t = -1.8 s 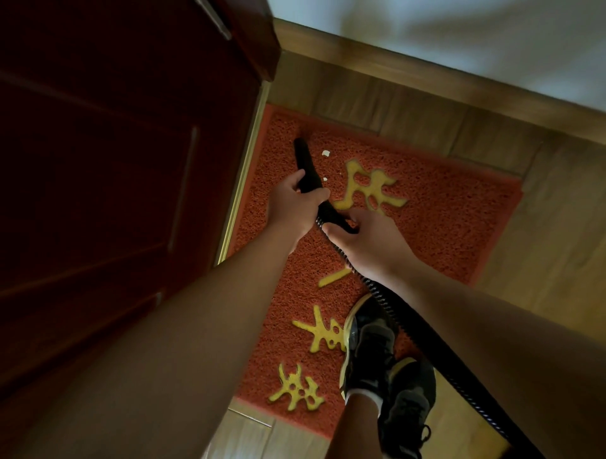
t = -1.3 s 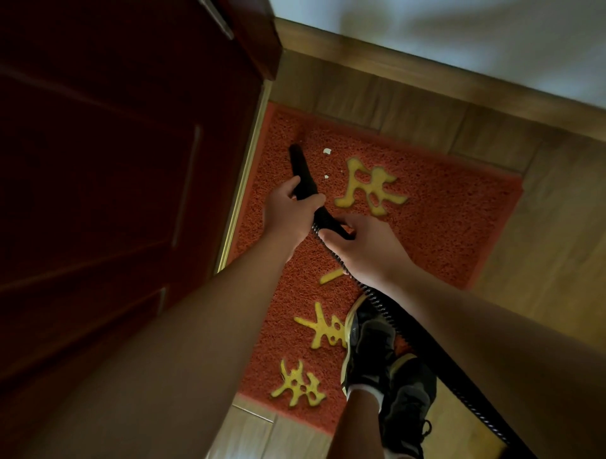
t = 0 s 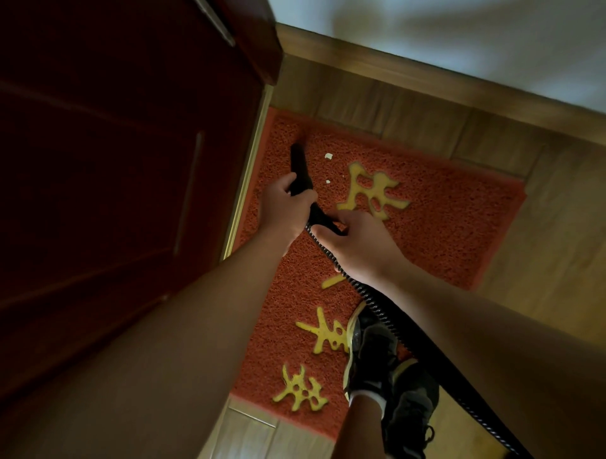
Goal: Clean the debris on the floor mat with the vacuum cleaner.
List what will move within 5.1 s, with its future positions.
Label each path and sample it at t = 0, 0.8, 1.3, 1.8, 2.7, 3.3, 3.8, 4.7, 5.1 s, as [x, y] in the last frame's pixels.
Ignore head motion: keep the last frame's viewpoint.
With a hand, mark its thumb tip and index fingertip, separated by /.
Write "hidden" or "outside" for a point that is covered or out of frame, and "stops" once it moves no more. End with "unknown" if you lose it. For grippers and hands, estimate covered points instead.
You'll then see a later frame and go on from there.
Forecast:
black vacuum hose with nozzle: [303, 183] [300, 185] [311, 183] [311, 189] [327, 193] [354, 189] [344, 188] [356, 207] [351, 202]
left hand: [312, 192]/[298, 171] [318, 193]/[302, 178] [324, 191]/[308, 173] [327, 196]/[312, 181] [342, 198]/[327, 190] [368, 199]/[357, 193] [361, 195]/[339, 185] [382, 214]/[358, 206] [373, 210]/[353, 202]
right hand: [316, 225]/[318, 231] [318, 227]/[319, 231] [327, 224]/[328, 227] [328, 230]/[331, 233] [349, 232]/[347, 235] [380, 231]/[378, 236] [364, 230]/[361, 230] [376, 249]/[372, 244] [368, 245]/[365, 239]

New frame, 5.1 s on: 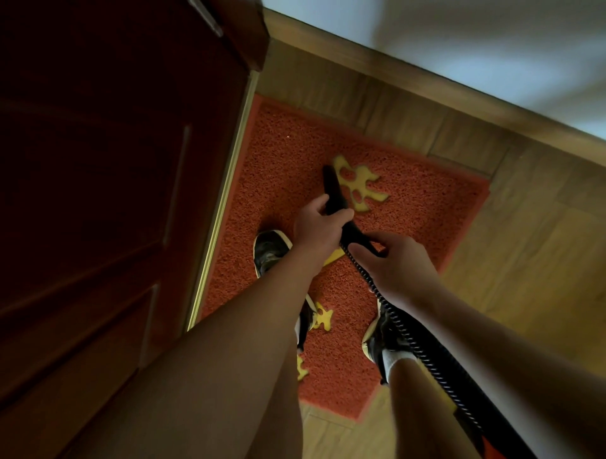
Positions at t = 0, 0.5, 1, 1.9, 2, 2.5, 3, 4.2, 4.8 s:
black vacuum hose with nozzle: [336, 201] [295, 179] [284, 157] [279, 176] [281, 172] [285, 166] [279, 159] [296, 191] [339, 242]
left hand: [356, 209]/[338, 198] [315, 186]/[293, 172] [303, 168]/[299, 163] [295, 186]/[291, 177] [296, 181]/[293, 173] [299, 178]/[295, 169] [295, 168]/[283, 155] [317, 197]/[303, 188] [357, 243]/[332, 228]
right hand: [351, 243]/[348, 236] [311, 223]/[312, 216] [298, 196]/[301, 197] [291, 217]/[293, 216] [293, 213]/[296, 213] [294, 207]/[299, 211] [294, 199]/[298, 204] [318, 233]/[322, 237] [369, 293]/[370, 292]

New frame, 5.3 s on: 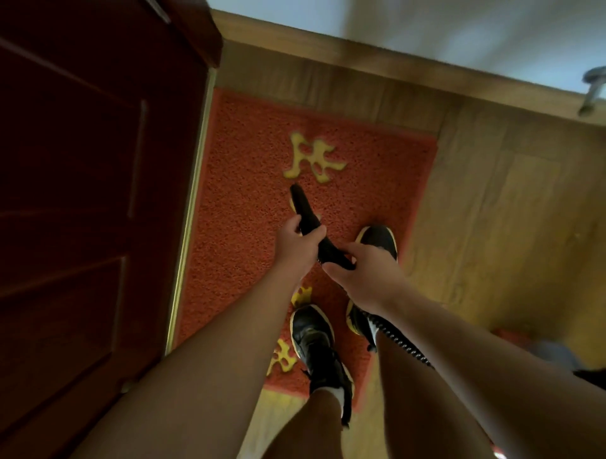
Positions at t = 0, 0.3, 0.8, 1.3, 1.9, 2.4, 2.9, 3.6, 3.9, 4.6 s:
black vacuum hose with nozzle: [309, 220] [332, 239] [324, 292] [317, 337] [328, 411] outside outside outside outside outside
left hand: [323, 225]/[309, 215] [343, 246]/[330, 233] [337, 295]/[315, 277] [335, 335]/[305, 315] [345, 414]/[334, 400] outside/[358, 458] outside outside outside outside/[468, 451]
right hand: [326, 259]/[331, 259] [343, 285]/[347, 286] [341, 340]/[342, 335] [341, 388]/[346, 390] outside outside outside outside outside outside

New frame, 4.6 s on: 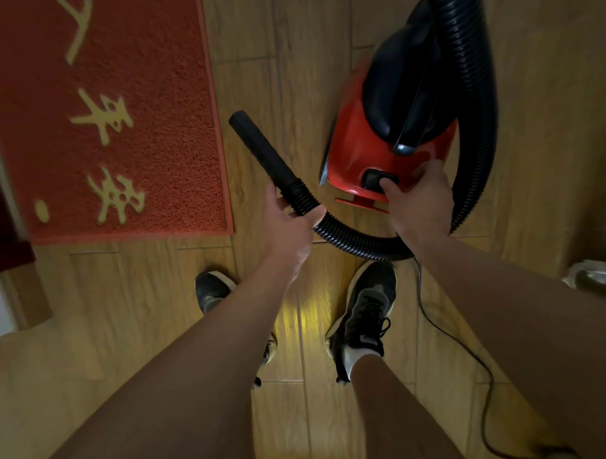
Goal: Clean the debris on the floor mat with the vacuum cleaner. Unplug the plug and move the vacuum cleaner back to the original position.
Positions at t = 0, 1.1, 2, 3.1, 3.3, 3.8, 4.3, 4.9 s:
black vacuum hose with nozzle: [299, 197] [255, 214] [79, 235] outside outside hidden hidden hidden
left hand: [324, 208]/[288, 178] [299, 221]/[273, 193] [212, 220]/[211, 209] [184, 205]/[184, 202] [148, 192]/[144, 179] outside unknown
right hand: [384, 177]/[413, 172] [360, 199]/[380, 181] [246, 173]/[260, 123] [167, 114]/[183, 72] [148, 116]/[168, 71] [36, 105]/[73, 34] unknown

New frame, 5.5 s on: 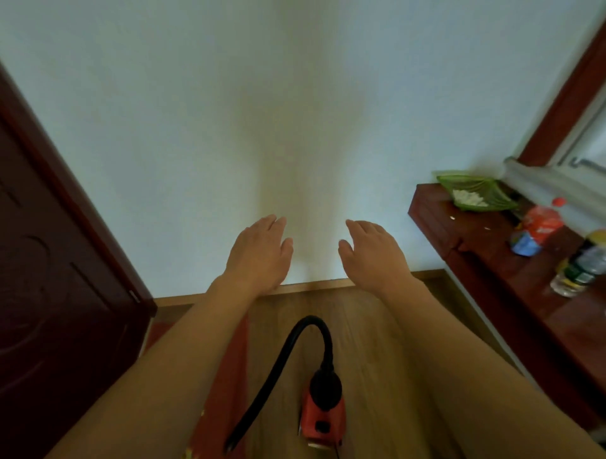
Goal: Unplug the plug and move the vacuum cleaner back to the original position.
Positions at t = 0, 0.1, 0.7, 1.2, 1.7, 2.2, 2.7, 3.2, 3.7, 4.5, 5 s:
left hand: [288, 236]/[281, 213] [298, 226]/[290, 204] [297, 219]/[297, 195] [337, 263]/[347, 227] outside unknown
right hand: [343, 239]/[349, 219] [359, 229]/[364, 215] [368, 232]/[379, 216] [427, 299]/[455, 272] outside unknown

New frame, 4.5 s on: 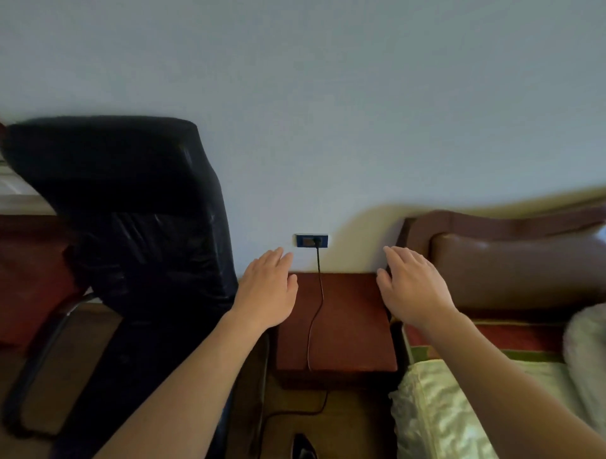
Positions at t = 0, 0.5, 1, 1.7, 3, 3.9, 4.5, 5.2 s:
black power plug with cord: [317, 242] [317, 242] [317, 242] [317, 243] [318, 241] [295, 266] [229, 306] outside
left hand: [293, 271]/[288, 247] [292, 259]/[287, 243] [306, 277]/[297, 266] [322, 285]/[322, 283] [316, 283]/[317, 279] [286, 329]/[285, 315] [224, 412]/[220, 389] outside
right hand: [383, 269]/[386, 259] [341, 244]/[345, 239] [328, 248]/[330, 245] [319, 244]/[319, 246] [318, 243]/[316, 250] [293, 268]/[293, 275] [224, 314]/[227, 324] outside

